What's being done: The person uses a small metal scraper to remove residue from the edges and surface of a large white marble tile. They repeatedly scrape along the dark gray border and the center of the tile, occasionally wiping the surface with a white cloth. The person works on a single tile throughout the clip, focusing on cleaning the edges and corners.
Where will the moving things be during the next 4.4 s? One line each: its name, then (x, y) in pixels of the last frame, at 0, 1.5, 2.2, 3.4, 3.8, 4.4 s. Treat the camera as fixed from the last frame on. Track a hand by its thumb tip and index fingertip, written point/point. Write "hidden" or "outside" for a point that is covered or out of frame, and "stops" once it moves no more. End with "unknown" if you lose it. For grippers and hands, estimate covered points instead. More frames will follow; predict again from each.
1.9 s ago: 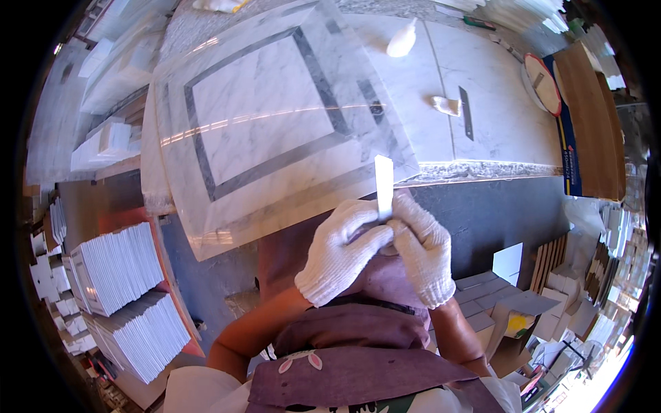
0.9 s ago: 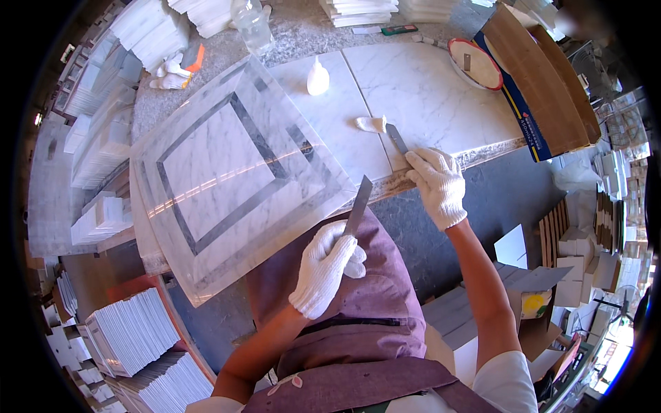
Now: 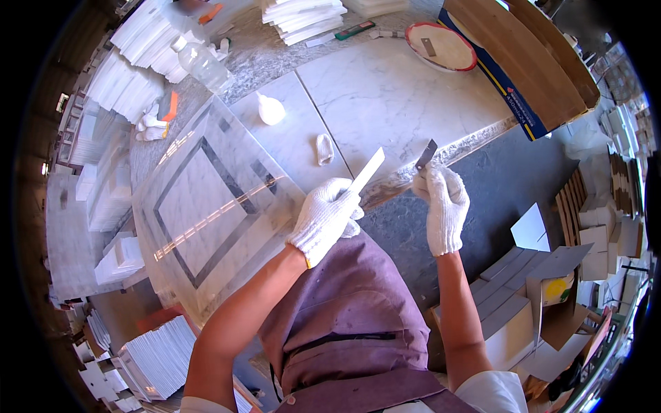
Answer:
metal scraper blade: (367, 172) (364, 174) (358, 180) (356, 183) (355, 182) (370, 169)
metal scraper blade: (427, 156) (422, 148) (373, 162) (369, 167) (370, 163) (356, 201)
left hand: (355, 194)/(358, 192) (354, 190)/(354, 192) (349, 193)/(348, 198) stops
right hand: (429, 172)/(425, 167) (412, 169)/(411, 173) (380, 190)/(377, 169) (372, 195)/(367, 173) (384, 192)/(374, 168) (382, 194)/(365, 174)

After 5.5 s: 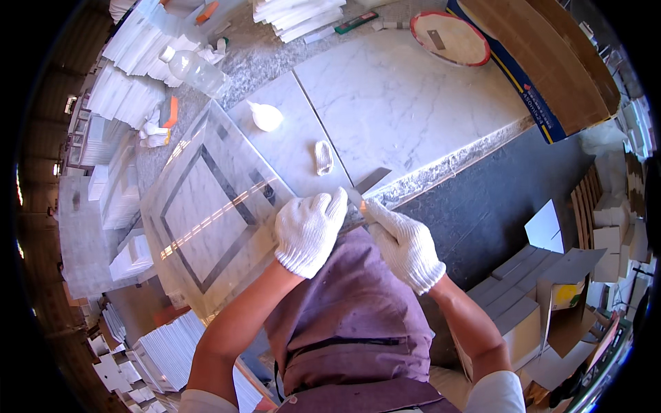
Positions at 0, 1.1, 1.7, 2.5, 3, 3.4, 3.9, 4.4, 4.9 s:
metal scraper blade: (372, 181) (354, 216) (262, 205) (250, 214) (248, 216) (247, 217) (247, 219) stops
metal scraper blade: (356, 200) (379, 109) stops
left hand: (335, 207)/(336, 192) (305, 269)/(293, 247) (275, 283)/(258, 260) (271, 283)/(259, 267) stops
right hand: (385, 219)/(376, 193) (359, 243)/(349, 240) (290, 214)/(287, 200) (281, 211)/(272, 200) (277, 213)/(267, 204) (276, 213)/(264, 203) (276, 216)/(263, 208) (286, 213)/(272, 205) (283, 219)/(268, 212)

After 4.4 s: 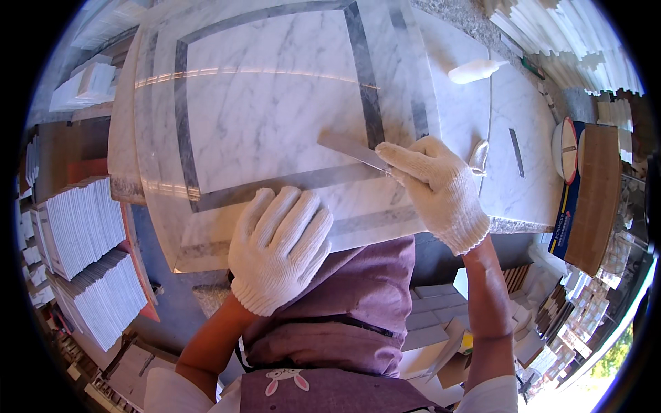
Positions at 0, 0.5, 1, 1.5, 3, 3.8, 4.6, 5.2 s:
metal scraper blade: (352, 149) (350, 150) (353, 167) (380, 142) (393, 142) (343, 264) (461, 258) (386, 263)
left hand: (318, 238)/(323, 214) (317, 237)/(323, 214) (317, 238)/(324, 215) (319, 238)/(324, 213) (320, 239)/(324, 212) (345, 267)/(337, 230) (404, 327)/(416, 297) (389, 261)/(389, 255)
right hand: (402, 171)/(390, 150) (397, 176)/(384, 154) (399, 180)/(384, 160) (411, 182)/(405, 155) (402, 188)/(404, 162) (360, 286)/(364, 249) (445, 281)/(434, 272) (392, 274)/(389, 259)

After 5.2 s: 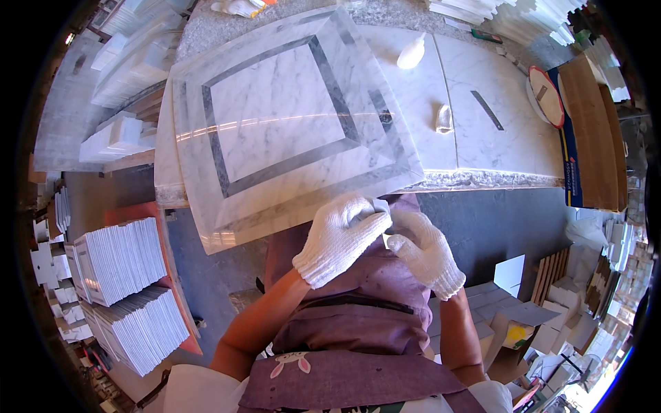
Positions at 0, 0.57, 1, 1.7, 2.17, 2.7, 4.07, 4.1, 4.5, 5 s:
metal scraper blade: (383, 224) (420, 173) (354, 153) (347, 157) (347, 158) stops
left hand: (383, 219)/(383, 215) (319, 218)/(333, 189) (289, 219)/(308, 203) stops
right hand: (391, 234)/(387, 223) (423, 194)/(414, 183) (384, 161)/(369, 144) (375, 155)/(356, 146) (376, 156)/(356, 148) (377, 158)/(355, 148) (369, 162)/(352, 149) (369, 162)/(353, 150) (374, 172)/(355, 159) (370, 169)/(355, 152)

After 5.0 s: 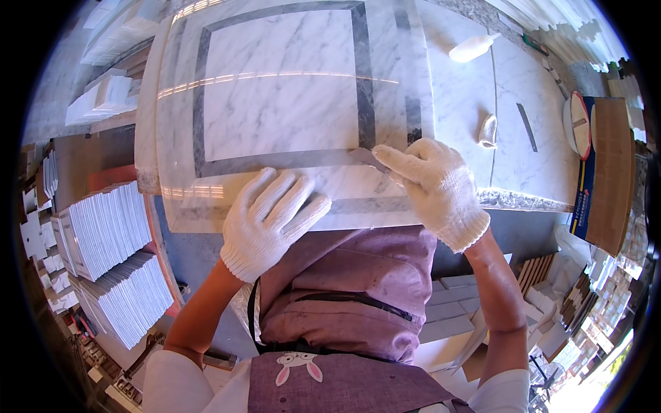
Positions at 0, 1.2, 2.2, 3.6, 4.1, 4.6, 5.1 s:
metal scraper blade: (368, 157) (370, 158) (369, 236) (377, 143) (355, 138) (346, 156) (339, 151)
left hand: (297, 214)/(322, 200) (299, 212)/(322, 199) (372, 260)/(373, 236) (319, 217)/(327, 194) stops
right hand: (399, 172)/(384, 151) (401, 170)/(386, 153) (378, 257)/(384, 212) (401, 180)/(400, 154) (395, 164)/(385, 140) (394, 157)/(369, 145) (389, 155)/(365, 141)

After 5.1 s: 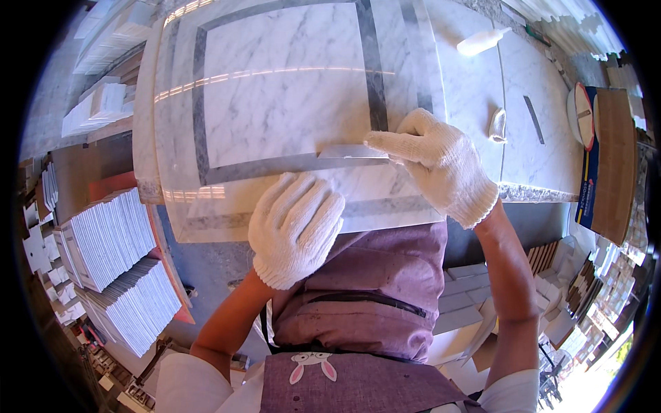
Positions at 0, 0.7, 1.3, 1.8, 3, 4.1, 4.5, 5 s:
metal scraper blade: (350, 151) (348, 147) (353, 142) (357, 245) (397, 217) (377, 170) stops
right hand: (401, 153)/(377, 141) (402, 162)/(380, 142) (400, 163)/(385, 142) (367, 265)/(367, 233) (418, 229)/(425, 220) (399, 205)/(396, 179) stops

